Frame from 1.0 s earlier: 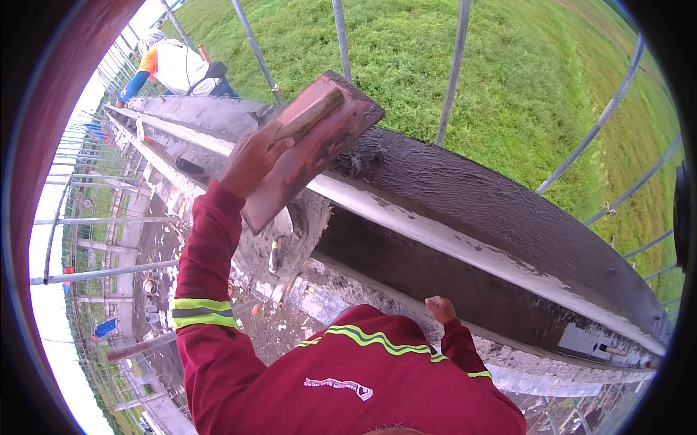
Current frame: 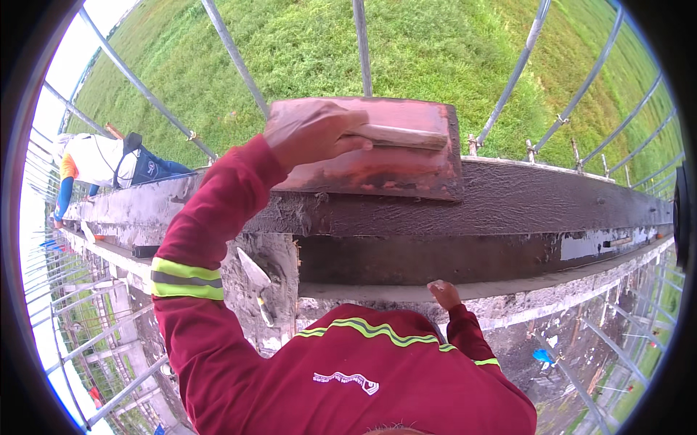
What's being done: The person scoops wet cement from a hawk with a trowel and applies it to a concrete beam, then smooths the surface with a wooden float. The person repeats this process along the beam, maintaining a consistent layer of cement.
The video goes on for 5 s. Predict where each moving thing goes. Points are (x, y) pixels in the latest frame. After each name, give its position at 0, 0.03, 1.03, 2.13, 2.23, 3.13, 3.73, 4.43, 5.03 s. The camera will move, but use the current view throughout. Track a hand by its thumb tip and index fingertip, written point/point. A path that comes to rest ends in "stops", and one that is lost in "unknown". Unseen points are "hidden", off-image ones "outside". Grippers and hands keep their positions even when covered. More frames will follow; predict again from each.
reddish rectangular float with wooden handle: (363, 147) (374, 149) (396, 137) (358, 150) (345, 150) (307, 111) (346, 145) (355, 256) (315, 259)
left hand: (363, 146)/(351, 130) (379, 146)/(367, 131) (386, 139)/(371, 121) (355, 146)/(345, 131) (339, 144)/(329, 131) (281, 115)/(273, 100) (345, 140)/(335, 126) (354, 261)/(339, 249) (314, 264)/(295, 252)

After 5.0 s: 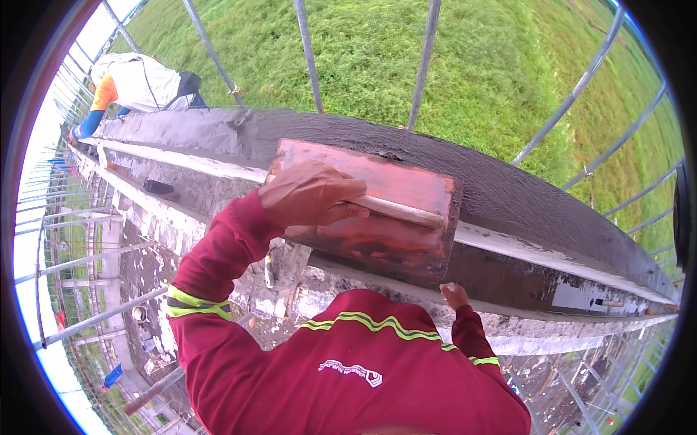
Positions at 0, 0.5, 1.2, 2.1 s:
reddish rectangular float with wooden handle: (365, 210) (312, 199) (302, 200) (310, 187)
left hand: (363, 215)/(348, 198) (293, 198)/(286, 185) (290, 185)/(290, 159) (296, 169)/(293, 141)

